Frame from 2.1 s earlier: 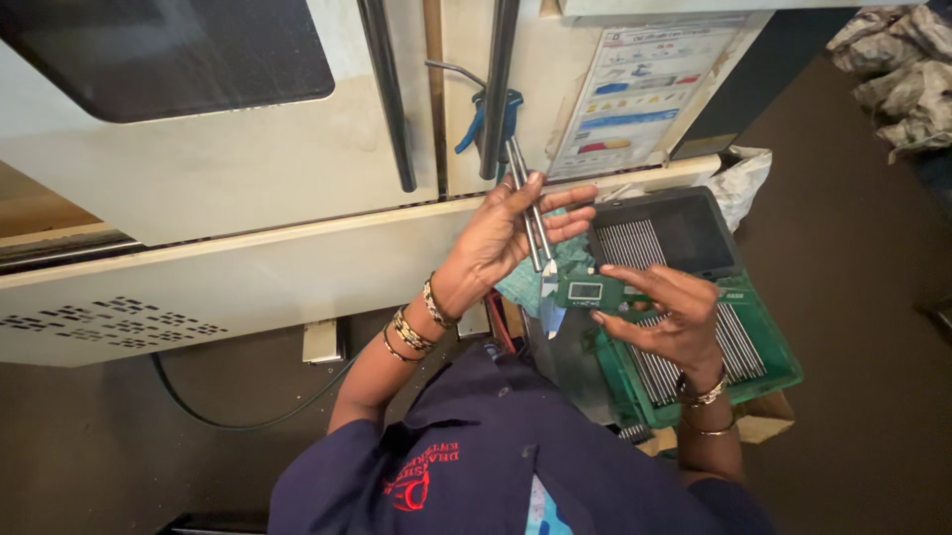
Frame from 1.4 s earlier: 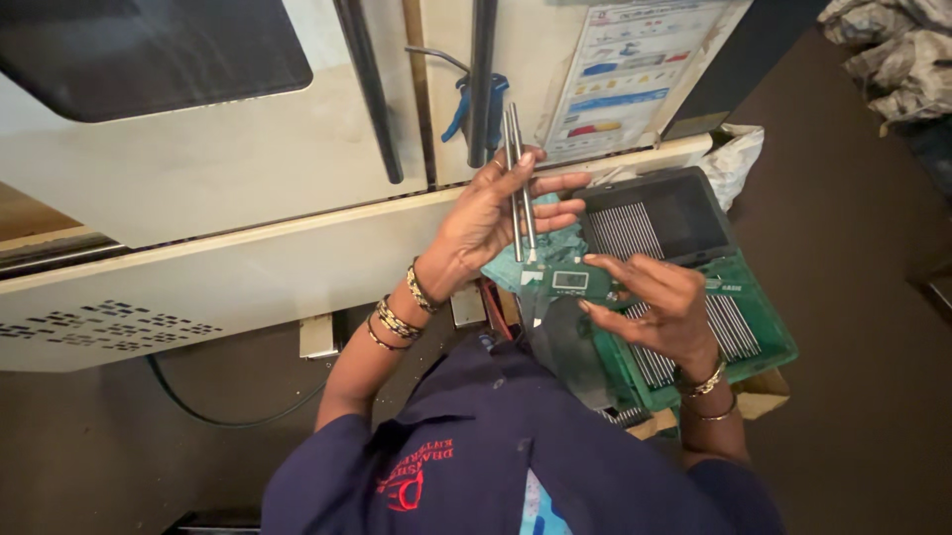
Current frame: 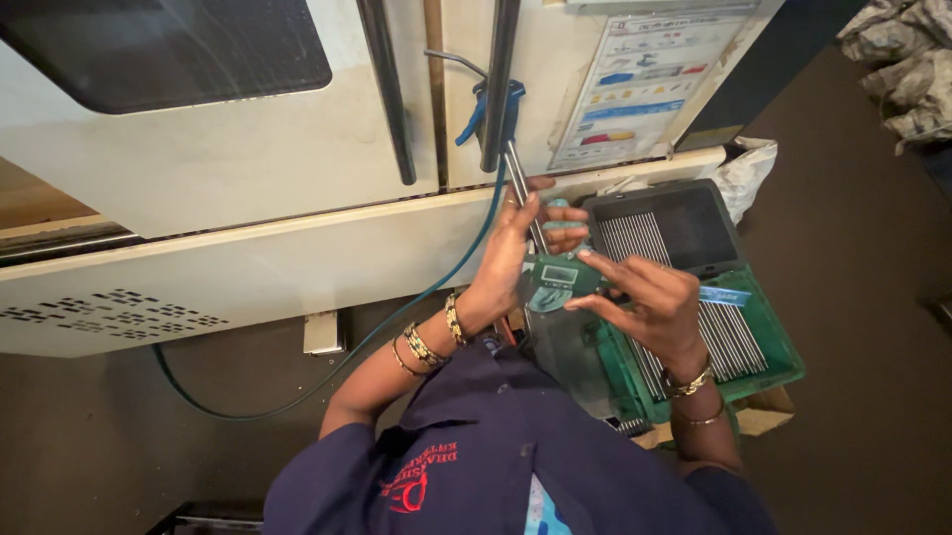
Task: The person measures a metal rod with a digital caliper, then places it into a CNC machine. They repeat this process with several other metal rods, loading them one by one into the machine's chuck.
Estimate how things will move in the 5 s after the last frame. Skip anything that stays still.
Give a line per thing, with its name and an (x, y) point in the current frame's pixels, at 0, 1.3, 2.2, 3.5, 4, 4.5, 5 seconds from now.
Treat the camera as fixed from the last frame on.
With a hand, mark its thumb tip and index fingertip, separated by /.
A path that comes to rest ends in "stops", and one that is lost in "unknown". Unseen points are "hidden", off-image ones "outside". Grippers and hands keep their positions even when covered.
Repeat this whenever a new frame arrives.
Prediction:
green digital caliper: (583, 278) (572, 339) (585, 315) (599, 281) stops
pair of steel rods: (525, 198) (500, 239) (521, 210) (535, 168) (539, 175) (545, 170) (538, 170)
left hand: (531, 195)/(547, 184) (507, 219)/(528, 201) (530, 191)/(552, 175) (546, 148)/(568, 131) stops
right hand: (578, 302)/(586, 251) (565, 382)/(567, 333) (584, 353)/(586, 301) (589, 298)/(627, 228) (595, 305)/(630, 237) (602, 301)/(620, 257) (595, 301)/(612, 253)

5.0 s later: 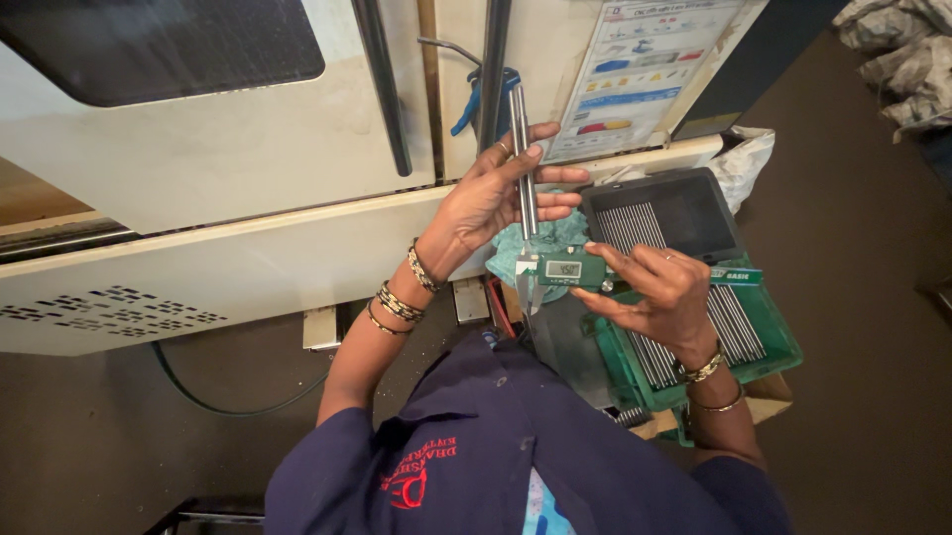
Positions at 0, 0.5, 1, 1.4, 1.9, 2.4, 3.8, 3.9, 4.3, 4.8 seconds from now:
green digital caliper: (588, 270) (588, 272) (691, 298) (704, 315) (718, 341) stops
pair of steel rods: (522, 162) (519, 161) (479, 200) (522, 228) (569, 273) (680, 189) (688, 224) (686, 224) (681, 226) (680, 235)
left hand: (531, 146)/(554, 127) (527, 145)/(546, 127) (484, 188)/(497, 171) (529, 216)/(547, 205) (566, 283)/(556, 249) (488, 208)/(453, 173) (412, 75)/(384, 54) (414, 80)/(385, 60) (433, 105)/(416, 82) (428, 119)/(419, 103)
right hand: (578, 288)/(593, 242) (577, 285)/(595, 242) (685, 291)/(719, 299) (697, 302)/(724, 306) (571, 281)/(562, 267) (676, 188)/(675, 178) (699, 196)/(704, 199) (695, 199)/(698, 199) (684, 207)/(696, 215) (701, 203)/(713, 230)

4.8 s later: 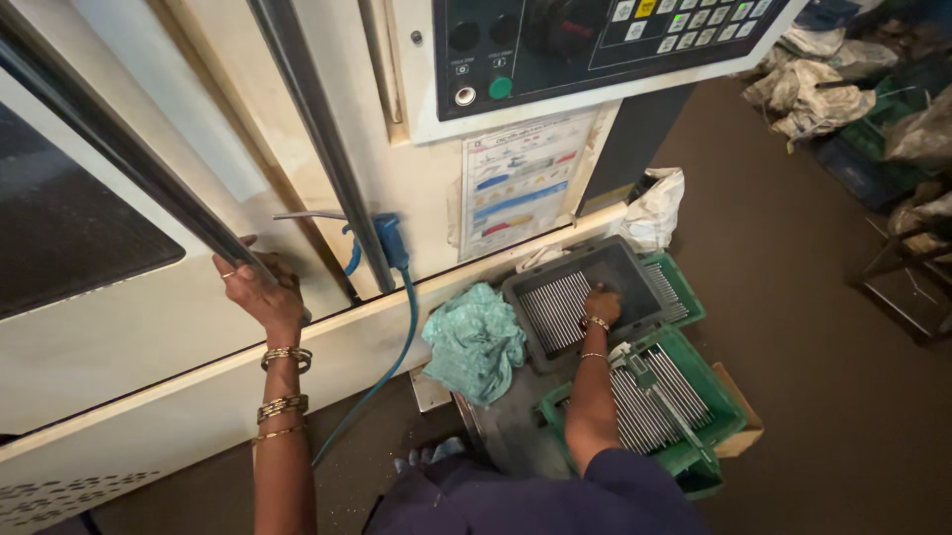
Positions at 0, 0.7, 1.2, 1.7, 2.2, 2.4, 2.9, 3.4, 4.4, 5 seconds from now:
sliding machine door with window: (134, 275) (134, 275) (134, 275) (134, 275) (134, 275) (40, 271) outside outside outside outside
steel rod: hidden hidden hidden hidden hidden hidden hidden hidden outside (67, 120)
left hand: (244, 268)/(250, 240) (248, 270)/(261, 254) (247, 281)/(257, 264) (229, 306)/(227, 299) (190, 331)/(186, 323) (177, 337)/(176, 338) (114, 352)/(114, 370) outside outside outside
right hand: (600, 267)/(619, 290) (578, 279)/(611, 287) (485, 350)/(520, 326) (474, 397)/(509, 376) (496, 433)/(552, 430) (489, 438)/(544, 439) (484, 439)/(545, 437) (503, 420)/(556, 417) outside (68, 88)/(78, 93)

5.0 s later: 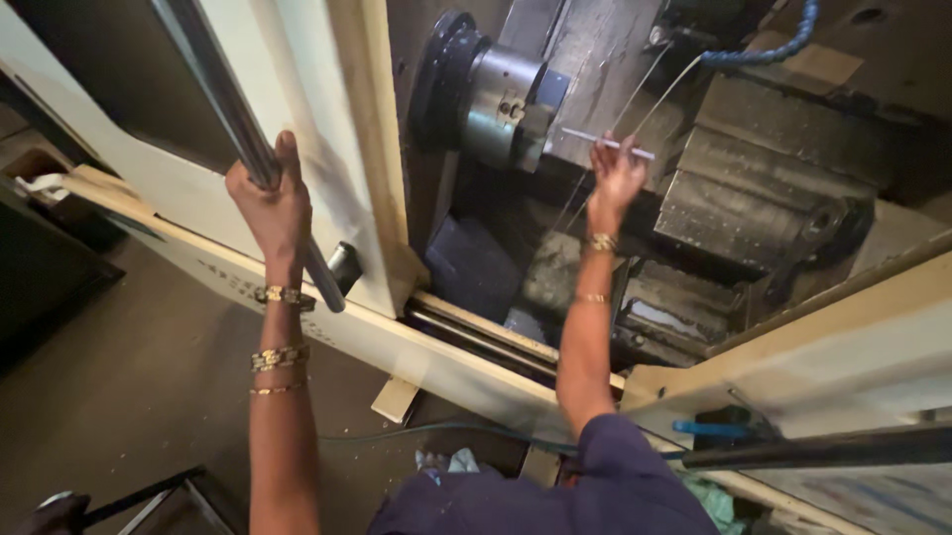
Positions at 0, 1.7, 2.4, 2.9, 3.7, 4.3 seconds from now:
steel rod: (607, 144) outside outside hidden hidden hidden
blue air blow gun: (720, 429) (720, 429) (720, 429) (720, 429) (814, 516) (582, 193)
right hand: (638, 128)/(633, 131) outside outside outside (810, 519)/(774, 462) (592, 179)/(564, 184)

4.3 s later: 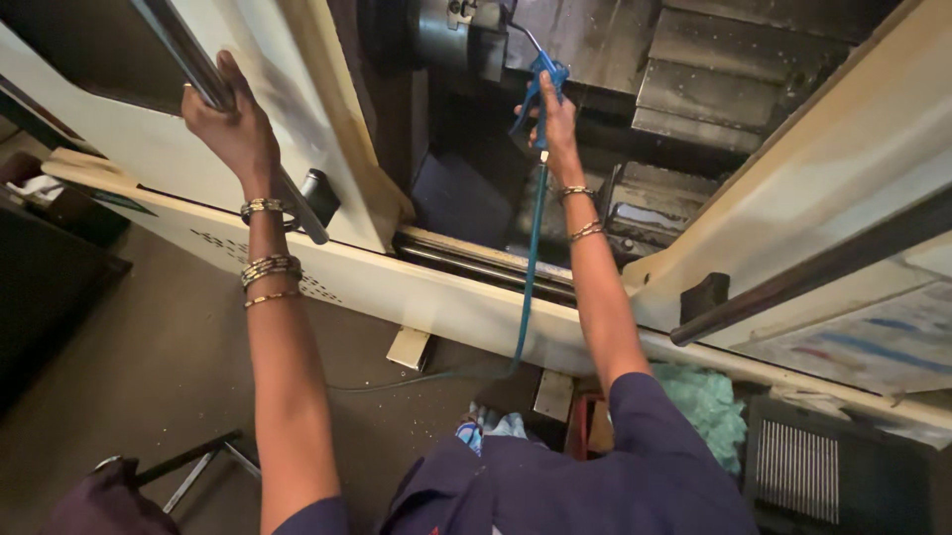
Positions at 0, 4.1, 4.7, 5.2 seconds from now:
blue air blow gun: (544, 86) (686, 322) stops
steel rod: hidden outside outside (595, 438)
right hand: (543, 54)/(521, 73) outside outside (610, 452)/(622, 409)

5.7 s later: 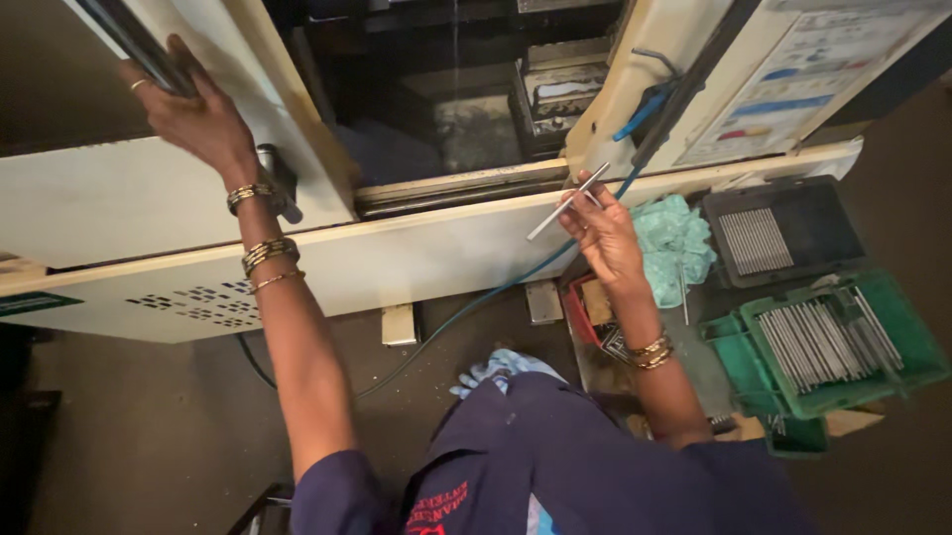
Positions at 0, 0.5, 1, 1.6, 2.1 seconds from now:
steel rod: (568, 202) (583, 213) (602, 222) (674, 228) (583, 193)
teal cloth rag: (668, 248) (668, 248) (663, 237) (672, 219) (676, 215)
left hand: (167, 34)/(137, 40) (558, 239)/(554, 249) (607, 230)/(611, 246) (688, 229)/(670, 236) (570, 204)/(566, 214)
right hand: (583, 200)/(582, 178) (588, 211)/(582, 201) (672, 246)/(682, 234) (675, 226)/(675, 206) (652, 213)/(664, 191)

